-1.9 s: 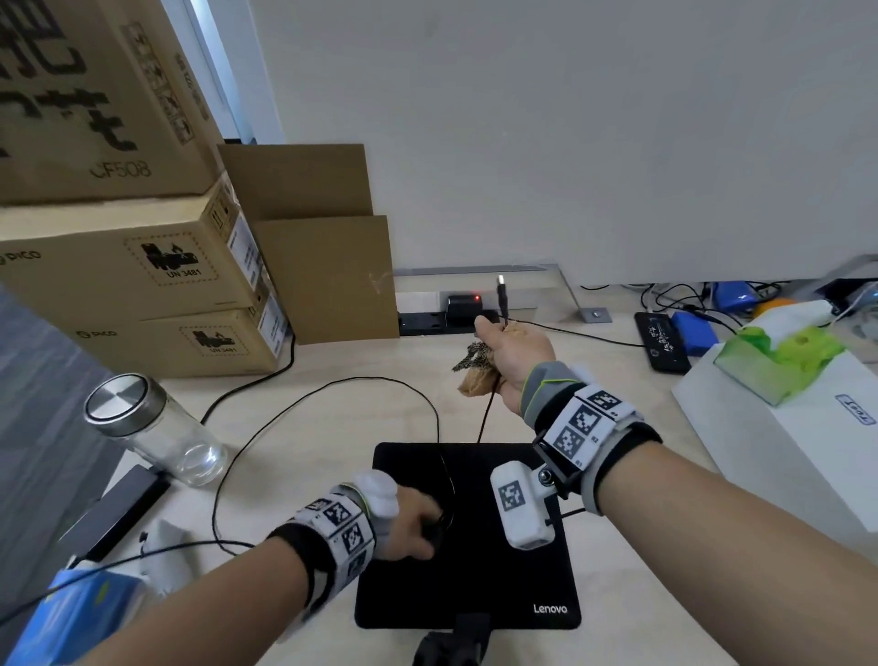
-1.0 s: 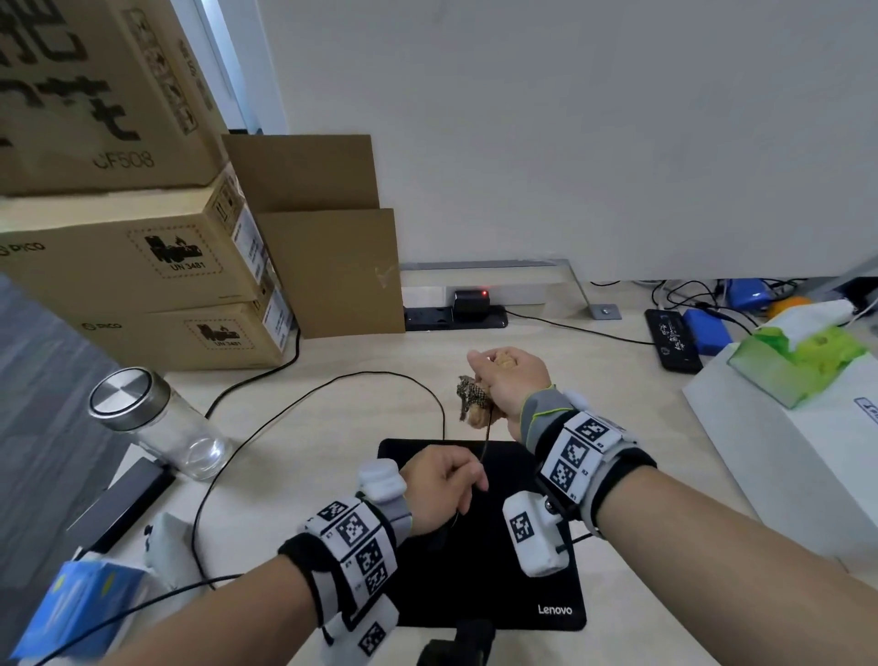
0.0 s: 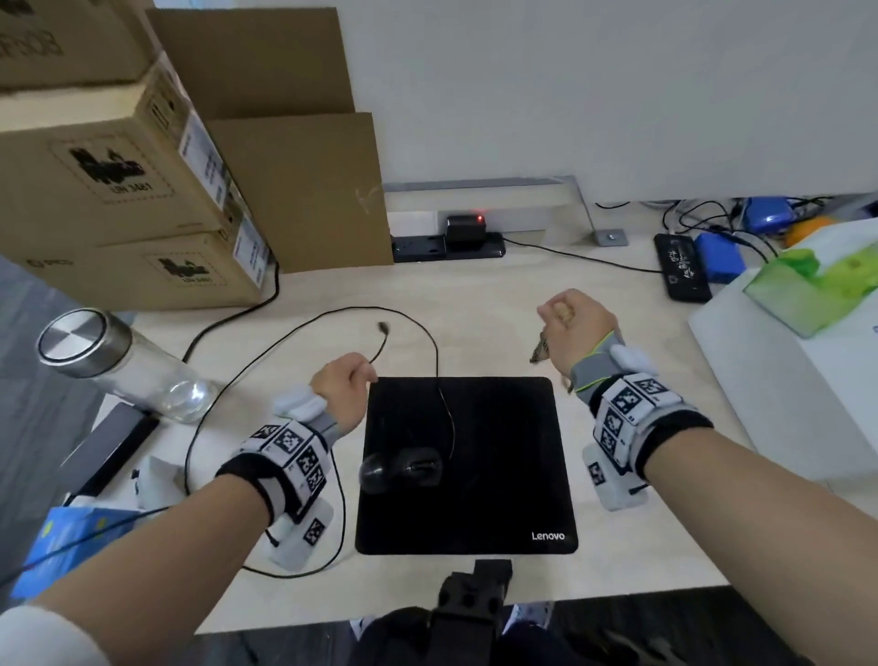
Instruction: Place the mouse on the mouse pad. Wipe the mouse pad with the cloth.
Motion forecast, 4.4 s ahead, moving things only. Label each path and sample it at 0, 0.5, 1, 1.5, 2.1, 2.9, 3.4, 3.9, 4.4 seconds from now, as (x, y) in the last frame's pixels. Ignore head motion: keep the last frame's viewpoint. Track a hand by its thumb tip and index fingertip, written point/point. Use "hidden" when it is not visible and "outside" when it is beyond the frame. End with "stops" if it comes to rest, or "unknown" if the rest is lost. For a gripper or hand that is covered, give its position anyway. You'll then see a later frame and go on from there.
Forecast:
black wired mouse: (402, 468) (416, 463) (538, 387) (642, 452) (627, 439) stops
tan patterned cloth: (547, 343) (520, 415) (566, 442) (671, 486) (618, 370) (558, 390) (453, 404) (374, 389) (357, 523)
left hand: (360, 366)/(374, 381) (408, 493)/(397, 450) (548, 419)/(498, 390) (540, 406)/(535, 403) (422, 392)/(416, 402) (391, 408)/(383, 378) (378, 481)/(371, 440) (359, 510)/(347, 455) (350, 541)/(344, 463)
right hand: (545, 308)/(548, 313) (526, 378)/(507, 375) (529, 383)/(558, 401) (644, 426)/(661, 438) (600, 342)/(604, 339) (538, 372)/(549, 365) (461, 407)/(457, 389) (384, 391)/(375, 365) (380, 521)/(373, 523)

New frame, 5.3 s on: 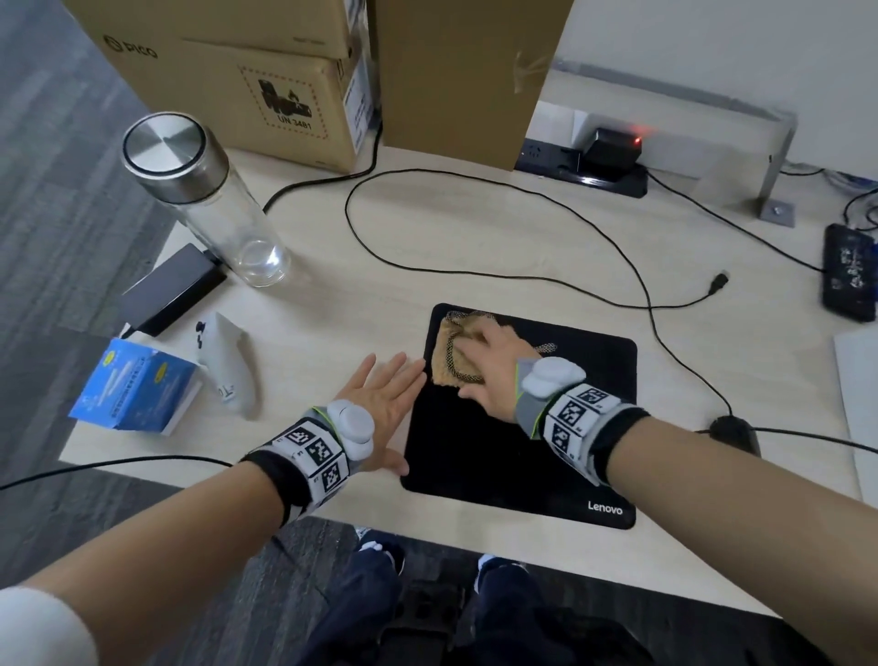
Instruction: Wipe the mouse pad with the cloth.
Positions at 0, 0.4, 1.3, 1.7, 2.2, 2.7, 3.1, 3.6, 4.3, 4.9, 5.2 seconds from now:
tan patterned cloth: (458, 349) (433, 394) (459, 463) (491, 348) (541, 317) (533, 489) (550, 369) (579, 377) (592, 398) (586, 499) (586, 330)
left hand: (415, 464)/(423, 369) (412, 459)/(424, 366) (431, 466)/(445, 365) (437, 466)/(448, 367) (451, 465)/(464, 371) (493, 488)/(507, 390) (503, 479)/(515, 388) (512, 471)/(525, 384) (541, 475)/(558, 392) (541, 476)/(558, 394) (547, 469)/(560, 384)
right hand: (462, 389)/(459, 344) (448, 409)/(445, 400) (480, 474)/(472, 472) (512, 366)/(488, 364) (549, 336)/(542, 340) (557, 509)/(550, 500) (566, 384)/(557, 374) (595, 396)/(586, 387) (612, 416)/(600, 407) (611, 513)/(594, 501) (605, 347)/(591, 335)

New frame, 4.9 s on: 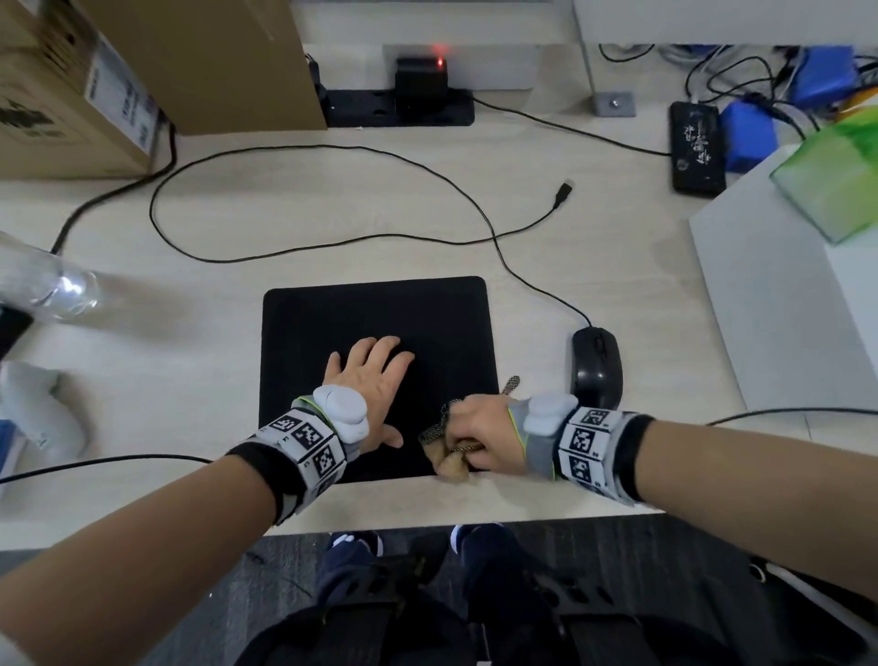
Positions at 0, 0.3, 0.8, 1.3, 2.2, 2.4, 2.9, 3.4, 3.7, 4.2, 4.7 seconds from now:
black Lenovo mouse pad: (379, 379) (379, 379) (379, 379) (379, 379) (379, 379) (379, 379) (379, 379) (379, 379) (379, 379) (332, 358) (257, 183)
tan patterned cloth: (447, 449) (424, 278) (385, 425) (348, 377) (279, 438) (283, 427) (239, 463) (307, 293) (341, 362) (343, 302) (341, 226)
left hand: (403, 438)/(408, 350) (406, 429)/(407, 340) (352, 431)/(358, 351) (310, 421)/(316, 356) (265, 443)/(267, 372) (260, 443)/(257, 363) (196, 422)/(216, 367) (256, 407)/(250, 365) (284, 399)/(251, 367) (292, 279)/(287, 267) (195, 237)/(212, 246)
right hand: (471, 457)/(458, 448) (444, 290)/(433, 281) (412, 432)/(400, 423) (371, 384)/(363, 381) (326, 445)/(295, 430) (316, 413)/(301, 420) (284, 464)/(269, 459) (331, 305)/(333, 287) (360, 373)/(365, 354) (268, 213)/(316, 259) (242, 81)/(234, 113)

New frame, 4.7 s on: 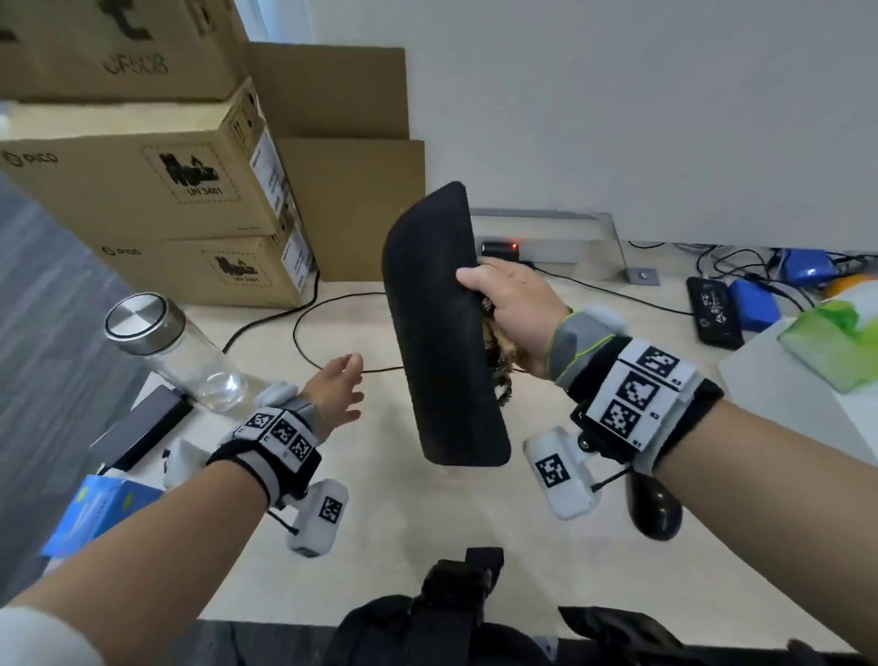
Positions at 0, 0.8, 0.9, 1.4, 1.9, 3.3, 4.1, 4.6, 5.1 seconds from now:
black Lenovo mouse pad: (442, 327) (451, 334) (448, 318) (491, 344) (478, 348) (460, 458) stops
tan patterned cloth: (498, 357) (501, 362) (501, 350) (538, 370) (571, 364) (383, 393) (392, 372) (360, 502) (394, 426)
left hand: (359, 353)/(358, 360) (385, 374)/(395, 397) (386, 369)/(398, 404) (391, 391)/(402, 413) (385, 390)/(401, 402) (357, 500)/(369, 443) (362, 508)/(366, 428) (353, 498)/(365, 432) (370, 530)/(378, 436)
right hand: (459, 278)/(443, 290) (470, 284)/(453, 277) (466, 266)/(448, 262) (507, 299)/(491, 294) (541, 294)/(519, 291) (388, 426)/(389, 399) (394, 395)/(397, 372) (363, 517)/(356, 500) (408, 443)/(395, 417)

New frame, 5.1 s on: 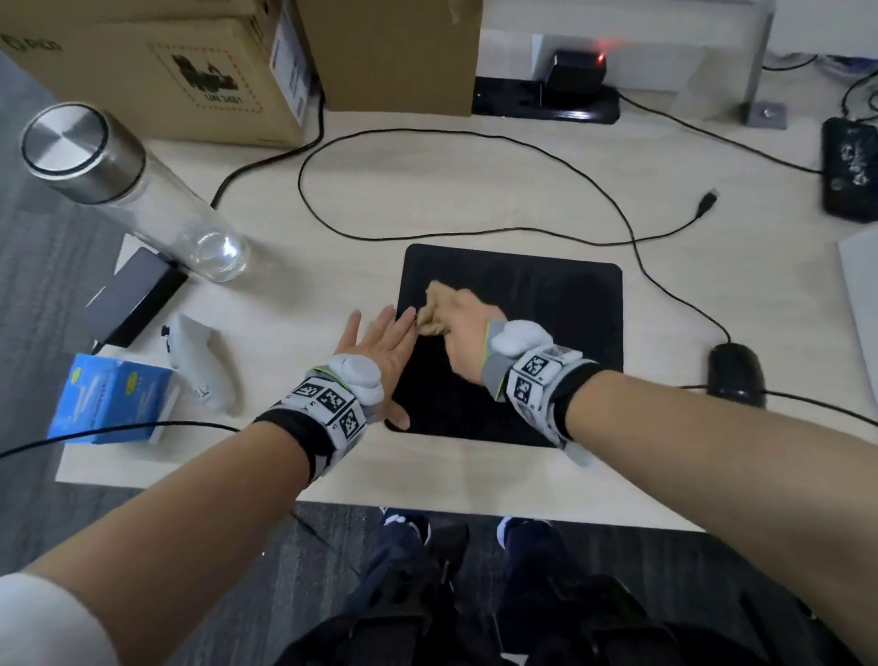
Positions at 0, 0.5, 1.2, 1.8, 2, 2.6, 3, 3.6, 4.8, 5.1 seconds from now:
tan patterned cloth: (435, 309) (499, 249) (487, 397) (503, 286) (503, 392) (503, 315) (538, 238) (520, 425) (543, 320) (579, 399)
left hand: (410, 421)/(414, 319) (447, 411)/(446, 307) (455, 409)/(447, 308) (476, 400)/(479, 300) (473, 405)/(476, 304) (483, 409)/(489, 303) (486, 411)/(490, 305) (484, 409)/(487, 304) (531, 424)/(523, 316) (538, 415)/(534, 310)
right hand: (452, 330)/(435, 298) (494, 285)/(489, 267) (512, 393)/(494, 391) (519, 300)/(511, 280) (526, 406)/(499, 385) (520, 326)/(506, 321) (554, 258)/(540, 238) (545, 435)/(525, 437) (564, 335)/(549, 315) (605, 417)/(581, 407)

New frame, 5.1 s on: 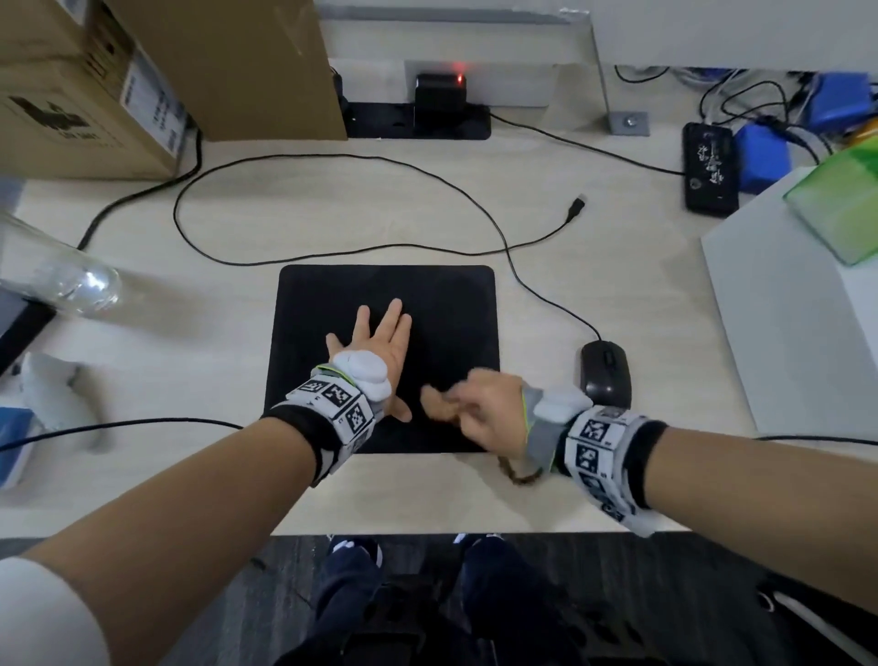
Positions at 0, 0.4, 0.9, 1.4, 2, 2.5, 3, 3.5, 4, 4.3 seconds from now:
tan patterned cloth: (440, 404) (461, 276) (463, 289) (432, 445) (321, 267) (467, 277) (281, 276) (274, 371) (424, 436) (408, 341)
left hand: (408, 423)/(405, 320) (421, 418)/(431, 319) (411, 411)/(426, 316) (404, 413)/(416, 317) (343, 387)/(347, 292) (339, 386)/(346, 294) (300, 380)/(311, 307) (275, 357)/(303, 312) (285, 386)/(298, 315) (307, 368)/(266, 321)
right hand: (461, 420)/(446, 412) (477, 290)/(468, 277) (480, 307)/(479, 306) (455, 452)/(441, 450) (344, 277)/(332, 277) (484, 287)/(478, 285) (305, 277)/(293, 272) (292, 387)/(289, 387) (435, 433)/(422, 425) (415, 350)/(419, 348)

